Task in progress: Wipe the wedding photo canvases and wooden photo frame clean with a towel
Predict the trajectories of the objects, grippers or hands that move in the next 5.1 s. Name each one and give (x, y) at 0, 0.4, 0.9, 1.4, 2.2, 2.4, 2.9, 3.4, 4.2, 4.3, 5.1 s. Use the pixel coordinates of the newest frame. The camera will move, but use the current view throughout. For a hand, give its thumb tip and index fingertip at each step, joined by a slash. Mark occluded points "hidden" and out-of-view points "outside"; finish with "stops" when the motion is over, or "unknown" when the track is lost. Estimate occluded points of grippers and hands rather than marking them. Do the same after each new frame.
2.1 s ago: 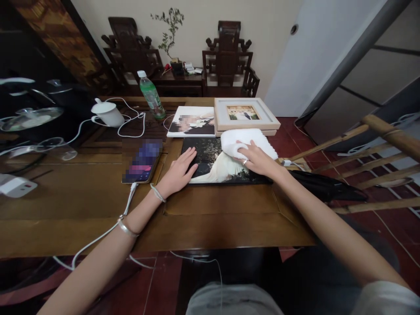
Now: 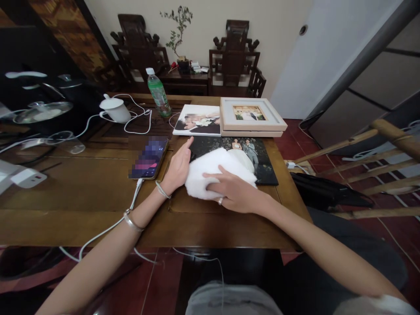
white folded towel: (219, 175) (243, 154) (222, 143) (267, 165) (262, 148) (260, 175) (239, 144) (243, 180) (219, 175) (229, 174) (227, 143)
left hand: (189, 149)/(195, 138) (203, 163)/(206, 152) stops
right hand: (221, 193)/(203, 194) (232, 162)/(225, 161) (207, 140)/(205, 138) (258, 177)/(256, 180) (251, 157)/(249, 162) (255, 192)/(249, 194) (226, 146)/(223, 151) (236, 196)/(224, 195) (224, 194)/(205, 198) (232, 191)/(217, 194) (211, 143)/(208, 144)

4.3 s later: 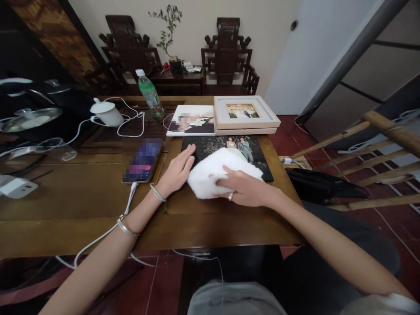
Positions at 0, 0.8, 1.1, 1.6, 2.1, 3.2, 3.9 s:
white folded towel: (223, 173) (220, 142) (257, 147) (256, 157) (256, 155) (233, 180) (224, 151)
right hand: (227, 190)/(212, 193) (205, 142)/(202, 144) (250, 159)/(243, 158) (250, 168)/(249, 172) (251, 169)/(243, 170) (232, 203)/(214, 202) (214, 162)/(205, 159)

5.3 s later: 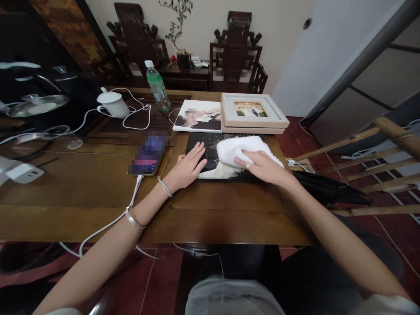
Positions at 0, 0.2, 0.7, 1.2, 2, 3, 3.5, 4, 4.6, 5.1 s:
white folded towel: (247, 153) (235, 142) (240, 142) (268, 176) (248, 163) (237, 170) (241, 142) (223, 171) (218, 138) (264, 143)
left hand: (206, 161)/(208, 148) (205, 161)/(207, 149) (202, 161)/(207, 149) (202, 161)/(208, 149) (203, 161)/(208, 150) (202, 161)/(208, 149) (204, 159)/(209, 147) (197, 151)/(202, 137) (205, 163)/(208, 150) (205, 163)/(209, 151)
right hand: (237, 161)/(238, 167) (217, 140)/(214, 142) (229, 138)/(228, 142) (266, 197)/(257, 198) (242, 182)/(229, 181) (232, 187)/(216, 186) (227, 149)/(221, 146) (228, 192)/(213, 197) (203, 140)/(200, 142) (256, 149)/(250, 152)

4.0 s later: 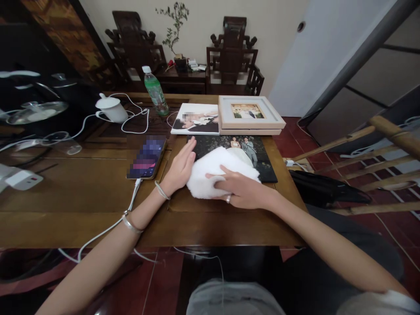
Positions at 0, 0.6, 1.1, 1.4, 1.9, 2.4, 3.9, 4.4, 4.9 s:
white folded towel: (220, 172) (215, 140) (261, 144) (263, 176) (255, 141) (262, 180) (228, 141) (246, 171) (218, 155)
left hand: (194, 153)/(199, 140) (203, 165)/(206, 153) stops
right hand: (226, 194)/(211, 198) (200, 142)/(197, 145) (253, 150)/(247, 153) (264, 199)/(258, 203) (246, 144)/(246, 150) (262, 200)/(252, 205) (218, 148)/(211, 146) (241, 187)/(236, 189) (207, 173)/(196, 169)

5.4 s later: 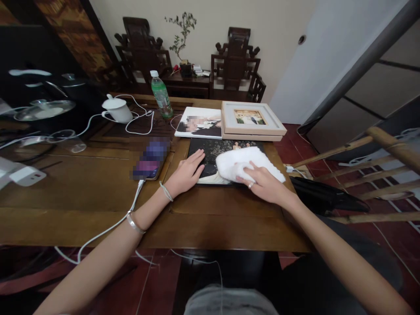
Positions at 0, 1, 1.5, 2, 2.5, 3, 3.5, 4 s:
white folded towel: (248, 165) (264, 153) (262, 167) (258, 156) (252, 166) (243, 149) (242, 173) (232, 148)
right hand: (241, 179)/(239, 183) (255, 163)/(249, 163) (257, 181)/(250, 183) (251, 169)/(245, 171) (245, 177)/(239, 181) (232, 155)/(227, 159) (234, 185)/(224, 186) (220, 153)/(213, 154)

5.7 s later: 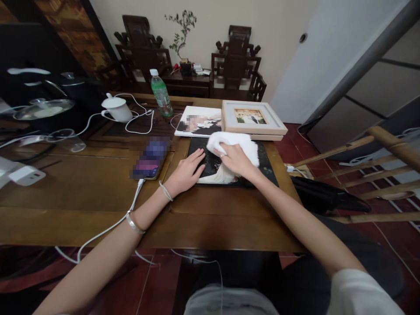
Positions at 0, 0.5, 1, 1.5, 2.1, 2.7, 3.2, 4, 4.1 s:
white folded towel: hidden (240, 145) (265, 182) (254, 147) (251, 178) (236, 164) (236, 157) (242, 171) (251, 161)

